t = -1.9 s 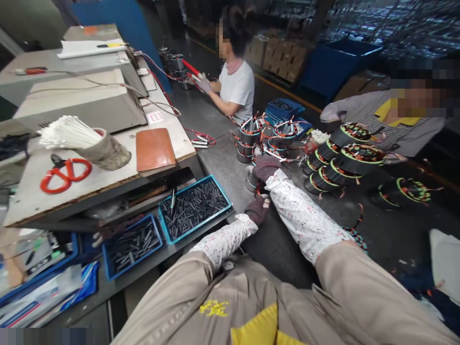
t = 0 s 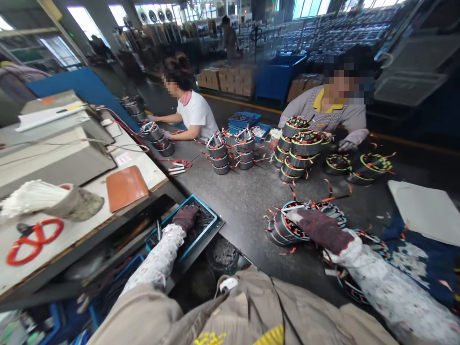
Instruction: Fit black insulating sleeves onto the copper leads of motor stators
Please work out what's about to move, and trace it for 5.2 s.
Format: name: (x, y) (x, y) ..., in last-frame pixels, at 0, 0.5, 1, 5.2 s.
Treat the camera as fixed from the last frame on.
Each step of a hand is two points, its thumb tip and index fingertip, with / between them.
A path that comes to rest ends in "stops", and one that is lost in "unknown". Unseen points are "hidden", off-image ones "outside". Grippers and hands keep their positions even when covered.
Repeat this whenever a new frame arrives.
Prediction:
motor stator with blue rim and copper leads: hidden (288, 224) (289, 220) (292, 215)
black insulating sleeves: hidden hidden (249, 211) (261, 230)
left hand: (194, 215)/(199, 214) (199, 205)/(200, 202) (259, 207)/(254, 201) (259, 230)/(257, 230)

